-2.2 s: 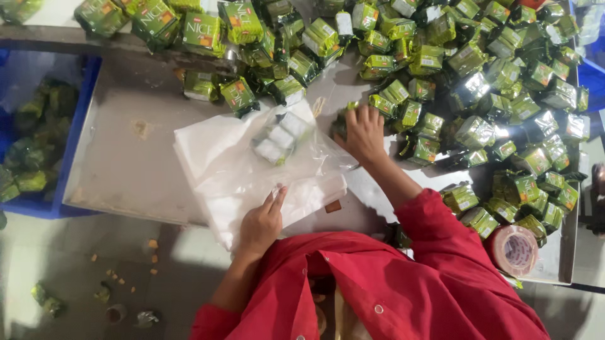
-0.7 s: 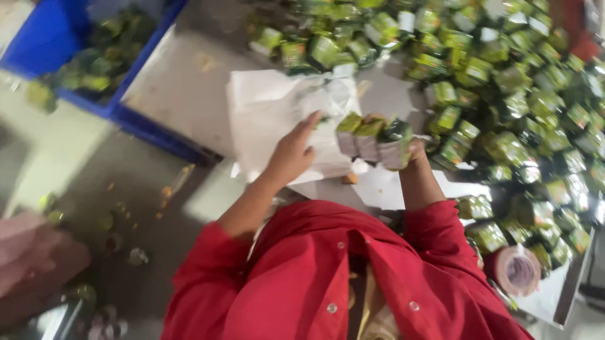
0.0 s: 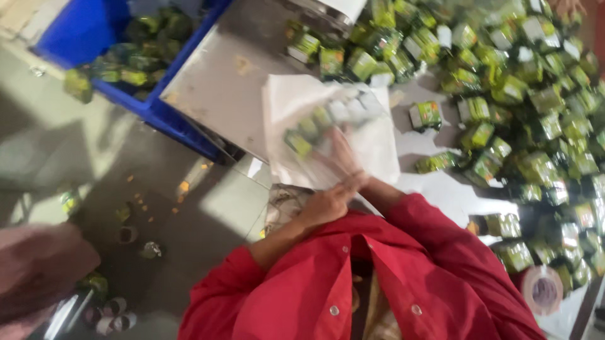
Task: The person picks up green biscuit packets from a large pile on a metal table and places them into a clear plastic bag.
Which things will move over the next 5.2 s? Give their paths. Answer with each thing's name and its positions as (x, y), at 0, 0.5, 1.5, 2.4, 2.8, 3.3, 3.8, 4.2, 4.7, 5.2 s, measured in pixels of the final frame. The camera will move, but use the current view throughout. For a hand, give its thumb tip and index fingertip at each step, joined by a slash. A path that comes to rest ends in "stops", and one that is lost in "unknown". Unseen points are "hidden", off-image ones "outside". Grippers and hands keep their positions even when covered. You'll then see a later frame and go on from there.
bunch of green biscuit packets: hidden hidden (461, 125) (454, 82) (449, 94) (355, 180) (359, 157) (364, 131) (370, 132) (370, 132)
bunch of green biscuit packets: hidden hidden hidden hidden hidden hidden hidden hidden (406, 72) (465, 101)
left hand: (339, 197)/(361, 171) (324, 190)/(337, 165) (325, 186)/(340, 166) (328, 190)/(341, 169) (327, 187)/(340, 168) (325, 183)/(341, 149) (316, 184)/(334, 155) (314, 206)/(336, 186) (329, 191)/(339, 178) (328, 191)/(337, 178)
right hand: (313, 154)/(324, 132) (403, 84)/(404, 80) (434, 148)/(454, 129) (422, 102)/(455, 83) (435, 107)/(475, 81) (365, 183)/(349, 166) (356, 158)/(354, 140) (357, 148)/(370, 128) (384, 94)/(405, 68) (441, 123)/(457, 110)

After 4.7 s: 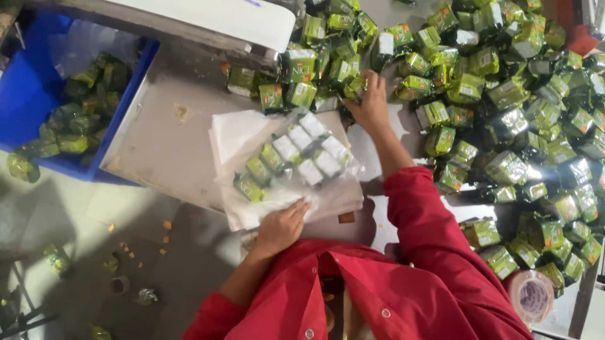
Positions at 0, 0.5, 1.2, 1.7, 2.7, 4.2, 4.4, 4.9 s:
clear plastic bag: (295, 165) (298, 164) (293, 163) (295, 159) (297, 162) (311, 159) (291, 162) (275, 157)
bunch of green biscuit packets: (355, 89) (421, 112) (361, 138) (335, 83) (412, 104) (298, 184) (293, 192) (293, 192)
left hand: (302, 219)/(309, 204) (302, 217)/(309, 202) (303, 217)/(310, 202) (301, 216)/(308, 200) (299, 214)/(307, 198) (297, 218)/(314, 202) (274, 235)/(287, 214) (271, 231)/(279, 204)
right hand: (343, 104)/(359, 74) (407, 126)/(422, 109) (376, 136)/(393, 108) (347, 109)/(351, 76) (403, 115)/(417, 86) (308, 178)/(314, 170) (316, 193)/(323, 170) (469, 197)/(466, 194)

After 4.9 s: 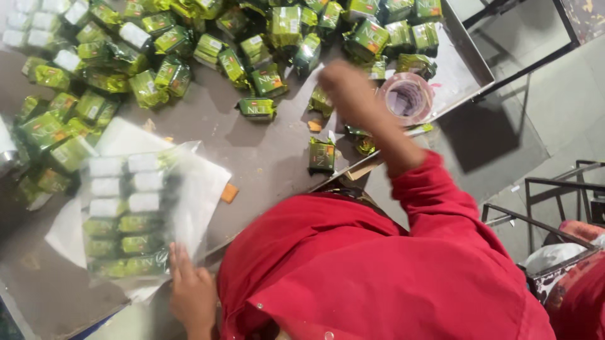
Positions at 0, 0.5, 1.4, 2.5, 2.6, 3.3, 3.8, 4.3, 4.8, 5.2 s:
clear plastic bag: (132, 215) (138, 221) (102, 246) (72, 103) outside outside stops
bunch of green biscuit packets: hidden hidden hidden hidden hidden (199, 115) (199, 115) (217, 112) (195, 185) (164, 39)
left hand: (196, 269)/(181, 244) (192, 268)/(179, 240) (170, 268)/(144, 243) (212, 241)/(193, 219) (215, 233)/(199, 214) (222, 233)/(225, 226) (223, 226)/(222, 226) (221, 219)/(216, 221) (222, 221)/(223, 219) (223, 219)/(215, 214)
right hand: (327, 87)/(324, 85) (352, 132)/(369, 125) (326, 91)/(324, 87) (160, 40)/(139, 27) outside (136, 71)/(126, 67) (185, 98)/(165, 88) (234, 112)/(210, 100) (221, 189)/(191, 186) (171, 74)/(153, 28)

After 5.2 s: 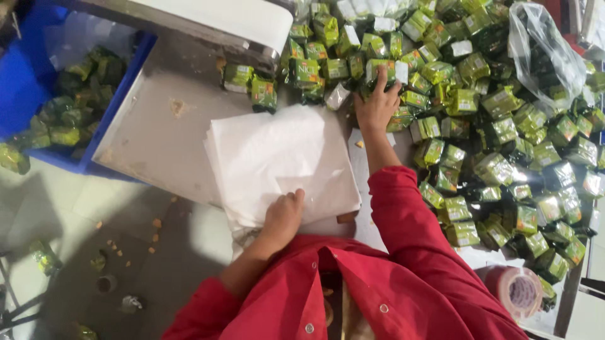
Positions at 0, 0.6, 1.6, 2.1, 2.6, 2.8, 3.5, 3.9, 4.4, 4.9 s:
clear plastic bag: (284, 162) (282, 160) (271, 150) (272, 145) (285, 146) (281, 150) (299, 151) (302, 145) (291, 153) (290, 147)
bunch of green biscuit packets: (386, 74) (386, 89) (293, 152) (278, 180) (299, 187) (297, 123) (303, 129) stops
pair of green biscuit packets: hidden hidden hidden hidden hidden hidden (396, 63) (395, 90) (401, 114) (280, 152)
left hand: (298, 206)/(297, 198) (298, 201)/(301, 193) (286, 189)/(286, 188) (246, 202)/(243, 195) (271, 197)/(282, 159) (279, 218)/(294, 181) (281, 210)/(287, 202) (279, 209)/(288, 196) (278, 202)/(285, 190) (291, 209)/(299, 179)
right hand: (359, 91)/(389, 64) (372, 99)/(413, 69) (296, 171)/(306, 135) (285, 187)/(264, 195) (301, 180)/(286, 169) (291, 146)/(287, 131) (385, 72)/(397, 55) (388, 112)/(391, 78) (429, 104)/(389, 92) (278, 158)/(283, 132)

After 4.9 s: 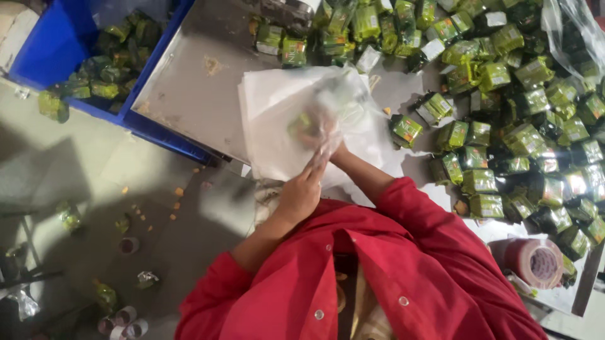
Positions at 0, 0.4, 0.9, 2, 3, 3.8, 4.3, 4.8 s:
clear plastic bag: (320, 118) (305, 120) (307, 114) (306, 134) (308, 133) (311, 134) stops
pair of green biscuit packets: (306, 127) (289, 118) stops
green biscuit packet: (434, 108) (434, 108) (327, 149) (273, 155) (269, 134) stops
bunch of green biscuit packets: hidden hidden hidden hidden (341, 16) (396, 89) (396, 110) (374, 28)
left hand: (317, 182)/(327, 151) (291, 173)/(296, 146) (305, 177)/(308, 145) (315, 195)/(325, 169) (304, 181)/(311, 167) (304, 175)/(310, 161) (306, 173)/(312, 162) (309, 173)/(313, 163)
right hand: (301, 135)/(308, 109) (375, 128)/(374, 123) (345, 158)/(332, 141) (296, 150)/(290, 140) (335, 44)/(353, 11) (376, 101)/(391, 77) (385, 131)/(385, 106) (361, 58)/(376, 20)

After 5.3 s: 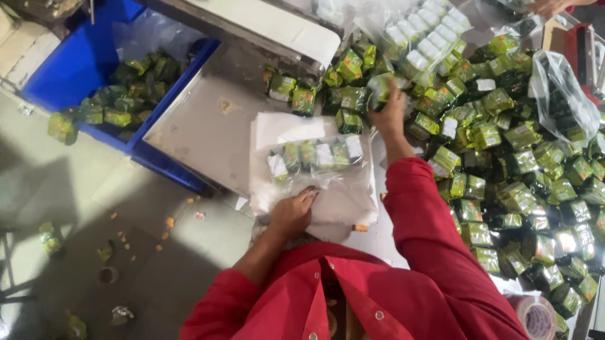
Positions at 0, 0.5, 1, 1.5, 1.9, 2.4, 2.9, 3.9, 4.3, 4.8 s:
clear plastic bag: (317, 170) (309, 162) (311, 153) (315, 158) (320, 163) (324, 160) (321, 158) (319, 151) (306, 165) (303, 161)
bunch of green biscuit packets: (382, 90) (379, 179) (345, 160) (347, 156) stops
bunch of green biscuit packets: hidden hidden hidden hidden (471, 113) (436, 128) (457, 133) (321, 181) (301, 188) (301, 188)
left hand: (308, 204)/(315, 194) (306, 195)/(318, 171) (301, 216)/(317, 191) (304, 217)/(319, 199) (306, 220)/(320, 203) (310, 220)/(323, 203) (308, 218)/(322, 203) (310, 222)/(328, 196) (296, 232)/(314, 210) (284, 223)/(298, 199)
right hand: (368, 109)/(391, 78) (403, 179)/(370, 170) (351, 159)/(341, 155) (396, 169)/(398, 157) (457, 116)/(476, 111) (418, 142)/(428, 130) (432, 148)/(464, 133) (328, 185)/(318, 177) (337, 212)/(347, 189) (509, 283)/(513, 283)

